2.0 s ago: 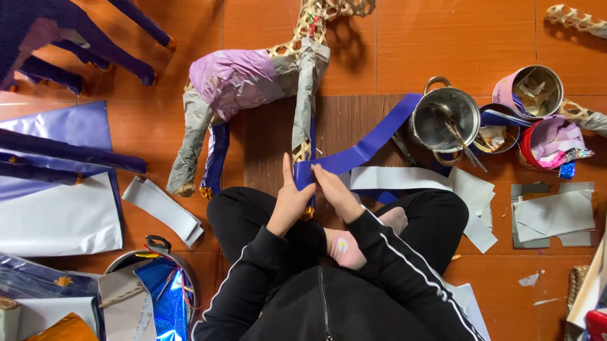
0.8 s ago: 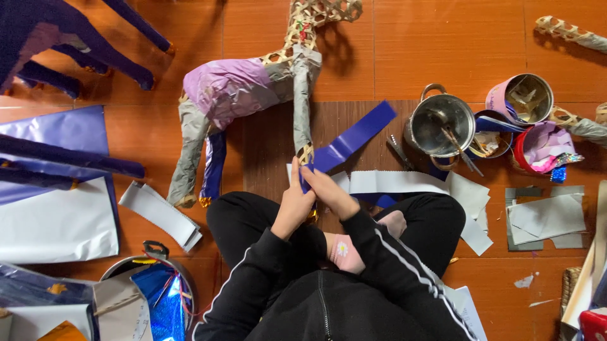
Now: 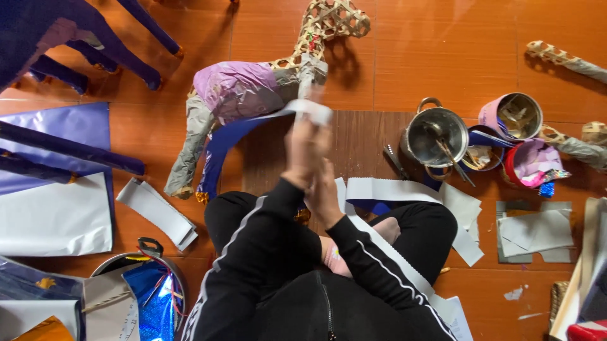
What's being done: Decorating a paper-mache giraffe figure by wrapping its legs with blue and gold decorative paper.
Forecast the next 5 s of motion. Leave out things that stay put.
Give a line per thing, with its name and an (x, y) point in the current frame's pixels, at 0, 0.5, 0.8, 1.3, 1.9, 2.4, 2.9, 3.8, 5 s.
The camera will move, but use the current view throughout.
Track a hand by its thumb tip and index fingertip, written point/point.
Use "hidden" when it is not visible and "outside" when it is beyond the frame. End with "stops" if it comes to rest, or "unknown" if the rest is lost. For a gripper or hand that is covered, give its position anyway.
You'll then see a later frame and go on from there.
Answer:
paper-mache giraffe figure with pink body: (285, 83) (288, 88) (286, 87) (292, 91) (298, 97) (290, 92) (288, 86) stops
blue paper strip with white back: (270, 116) (342, 166) (329, 157) (291, 162) (333, 96) (303, 140) (328, 154) (280, 114) (301, 142)
left hand: (328, 120)/(315, 103) (322, 172)/(297, 151) (313, 179)/(292, 153) (328, 190)/(294, 148) (331, 139)/(346, 108) (324, 161)/(303, 144) (316, 166)/(291, 139) (285, 120)/(250, 89) (313, 149)/(295, 132)
right hand: (304, 184)/(310, 156) (320, 165)/(326, 180) (320, 164)/(313, 169) (301, 143)/(293, 146) (299, 171)/(308, 158) (315, 162)/(316, 162) (346, 163)/(341, 173) (299, 133)/(298, 144) (313, 138)/(308, 138)

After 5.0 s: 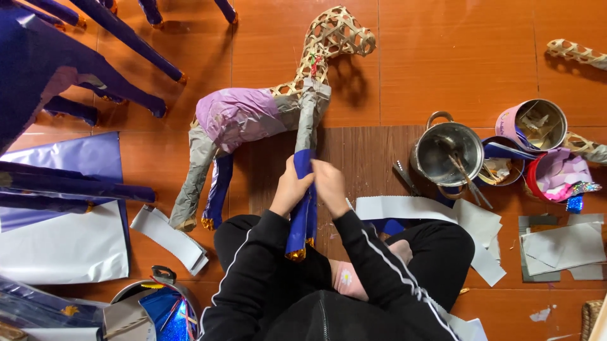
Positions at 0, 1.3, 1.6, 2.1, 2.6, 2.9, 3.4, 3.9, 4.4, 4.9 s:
paper-mache giraffe figure with pink body: (287, 109) (288, 124) (287, 125) (288, 122) (289, 122) (287, 117) (287, 115) (293, 116) (289, 118) (290, 110)
blue paper strip with white back: (303, 165) (308, 152) (308, 148) (312, 150) (307, 156) (302, 155) (301, 155) (315, 154) (314, 152) (308, 154)
thin wooden glue brush: (465, 176) (458, 181) (460, 174) (426, 186) (341, 176) (319, 179) (335, 175) (453, 176) (449, 190) (449, 190)
left hand: (315, 173)/(297, 155) (307, 157)/(305, 138) (306, 157)/(306, 141) (307, 160)/(309, 140) (297, 150)/(301, 136) (300, 160)/(293, 135) (299, 165)/(290, 134) (309, 152)/(310, 133) (297, 144)/(303, 130) (331, 193)/(301, 156)
right hand: (316, 161)/(311, 161) (462, 188)/(462, 190) (470, 187)/(472, 188) (432, 210)/(433, 210) (359, 204)/(355, 187) (336, 196)/(327, 186) (344, 188)/(337, 175) (460, 206)/(458, 199) (310, 144)/(319, 149) (317, 138)/(313, 144)

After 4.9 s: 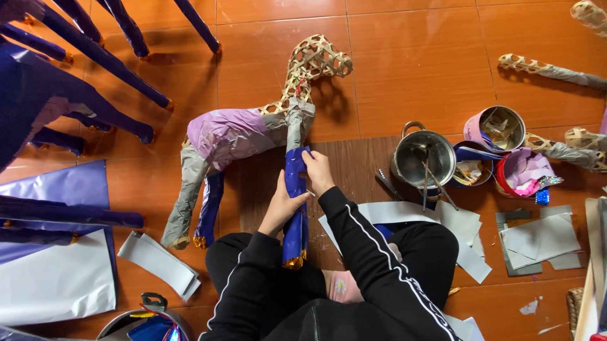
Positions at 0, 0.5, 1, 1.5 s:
paper-mache giraffe figure with pink body: (276, 125) (277, 129) (284, 123) (280, 139)
left hand: (321, 195)/(290, 165) (317, 189)/(287, 165) (308, 207)/(304, 196) (305, 233)/(312, 225)
right hand: (303, 150)/(301, 157) (291, 163)/(286, 164) (290, 147)/(288, 153) (285, 153)/(288, 159)

